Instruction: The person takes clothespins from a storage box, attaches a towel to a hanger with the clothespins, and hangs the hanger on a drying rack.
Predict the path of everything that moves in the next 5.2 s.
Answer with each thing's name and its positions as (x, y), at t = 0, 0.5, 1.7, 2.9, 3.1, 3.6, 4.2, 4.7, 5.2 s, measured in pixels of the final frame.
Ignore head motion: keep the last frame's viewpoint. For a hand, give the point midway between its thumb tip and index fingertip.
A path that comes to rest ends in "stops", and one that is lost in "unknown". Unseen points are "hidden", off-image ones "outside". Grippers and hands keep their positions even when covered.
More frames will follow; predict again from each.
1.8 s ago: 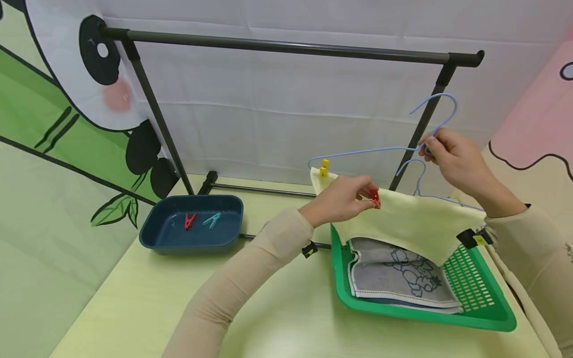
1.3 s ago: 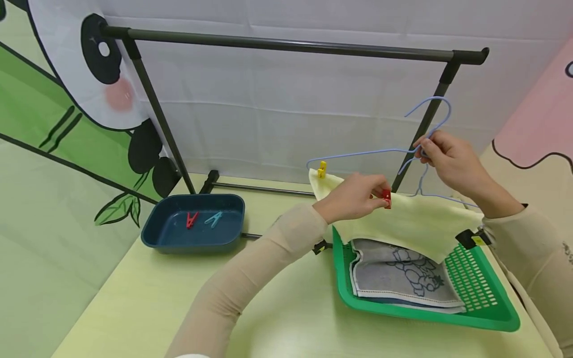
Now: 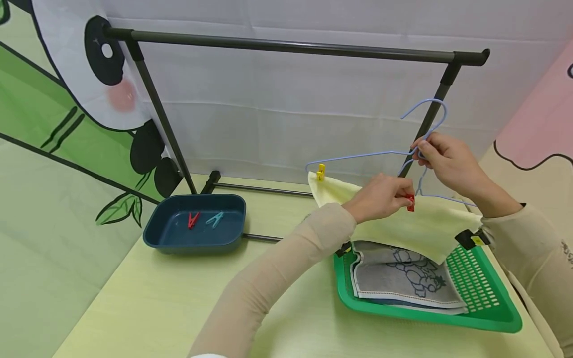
blue wire hanger: (403, 156) (403, 157) (404, 155) (403, 155) (402, 156) (403, 156) (404, 155) (404, 152) (404, 135)
pale yellow towel: (403, 225) (402, 226) (402, 225) (398, 222) (397, 222) (396, 222) (396, 221) (394, 217) (387, 205)
red clothespin: (411, 203) (416, 203) (415, 203) (413, 199) (413, 200) (413, 200) (414, 199) (414, 192) (410, 177)
left hand: (403, 203) (408, 203) (407, 202) (383, 183) (376, 176) (355, 158) (355, 160) (354, 157) (346, 142)

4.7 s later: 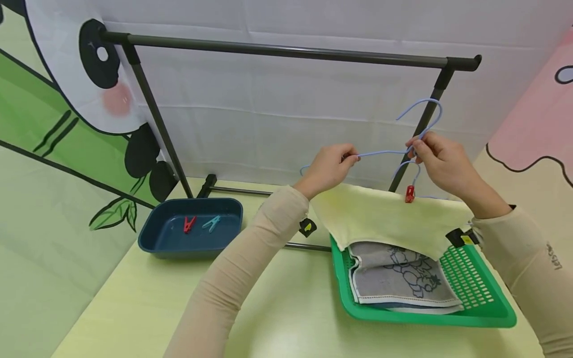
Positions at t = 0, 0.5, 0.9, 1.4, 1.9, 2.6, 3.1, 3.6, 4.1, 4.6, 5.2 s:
blue wire hanger: (400, 155) (400, 138) (387, 125) (364, 112) (346, 101) (319, 94) (300, 96) (286, 102) (273, 104) (260, 104) (244, 103)
pale yellow towel: (390, 219) (384, 208) (368, 200) (354, 194) (342, 190) (322, 185) (312, 185) (302, 187) (291, 188) (279, 190) (265, 190)
red clothespin: (410, 194) (406, 180) (392, 174) (371, 164) (354, 158) (329, 151) (316, 151) (304, 154) (293, 155) (278, 156) (261, 157)
left hand: (350, 160) (343, 145) (328, 132) (305, 119) (290, 108) (268, 98) (256, 104) (246, 111) (237, 112) (224, 111) (210, 108)
right hand: (403, 149) (408, 143) (405, 140) (400, 140) (388, 134) (367, 131) (359, 135) (346, 137) (332, 138) (315, 142) (296, 145)

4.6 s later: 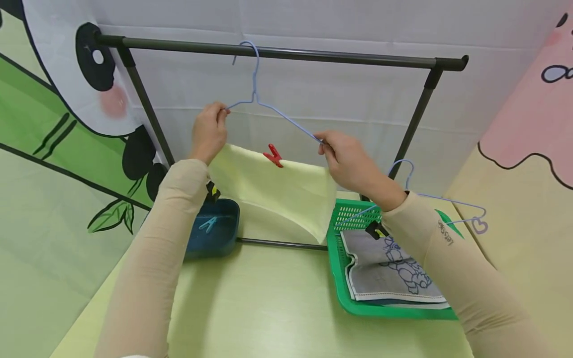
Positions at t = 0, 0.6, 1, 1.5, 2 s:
blue wire hanger: (255, 105) (240, 105) (231, 104) stops
pale yellow towel: (275, 189) (261, 190) (253, 190) stops
red clothespin: (274, 156) (257, 157) (247, 157) stops
left hand: (220, 112) (206, 109) (197, 109) stops
right hand: (310, 141) (291, 145) (281, 145) stops

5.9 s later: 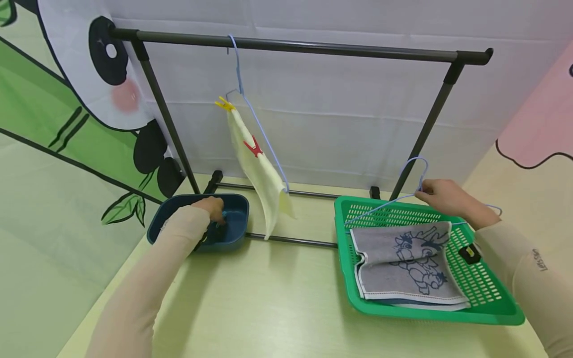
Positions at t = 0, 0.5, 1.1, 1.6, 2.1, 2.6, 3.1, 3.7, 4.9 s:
blue wire hanger with heart: (418, 196) (414, 196) (417, 195) (415, 193) (417, 191) (423, 187) (426, 184) stops
light blue clothespin: (223, 216) hidden hidden hidden hidden (225, 209) (224, 204) (223, 207) (236, 186)
left hand: (215, 220) (212, 213) (212, 217) (211, 220) (210, 218) (216, 209) (213, 206) (213, 208) (223, 189)
right hand: (407, 196) (408, 194) (406, 193) (405, 193) (407, 193) (414, 184) (415, 178) (418, 176) (416, 174)

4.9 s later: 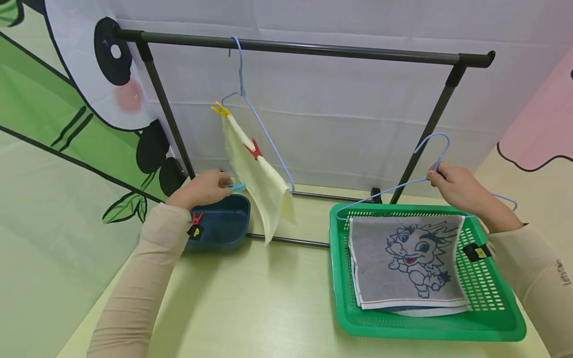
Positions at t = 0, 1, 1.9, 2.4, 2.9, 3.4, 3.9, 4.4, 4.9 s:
blue wire hanger with heart: (430, 180) (429, 172) (429, 166) (429, 165) (431, 164) (433, 161) (433, 160) (433, 159) (438, 156)
gray towel with cartoon dragon: (406, 261) (403, 256) (400, 252) (399, 250) (399, 248) (399, 246) (398, 244) stops
light blue clothespin: (237, 187) (243, 169) (262, 157) (294, 153) (332, 169) (355, 191) stops
left hand: (225, 189) (232, 174) (248, 160) (280, 157) (319, 171) (346, 190) (350, 198) stops
right hand: (418, 175) (421, 167) (421, 161) (421, 160) (422, 158) (424, 154) (424, 153) (425, 152) (429, 147)

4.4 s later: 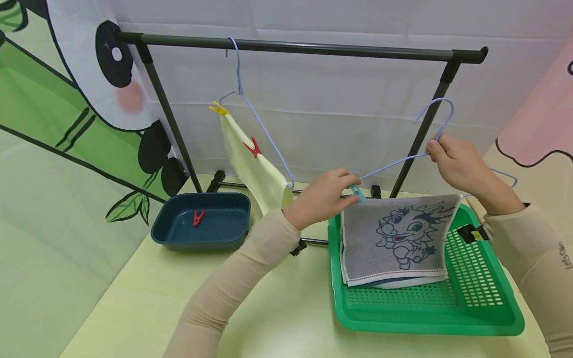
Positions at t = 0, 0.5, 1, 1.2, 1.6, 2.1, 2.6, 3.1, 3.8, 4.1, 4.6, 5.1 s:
left hand: (352, 194) (351, 192) (353, 194) (353, 192) (350, 193) (350, 195) (350, 195) (350, 194) (348, 196) (342, 205) (356, 214) (322, 228)

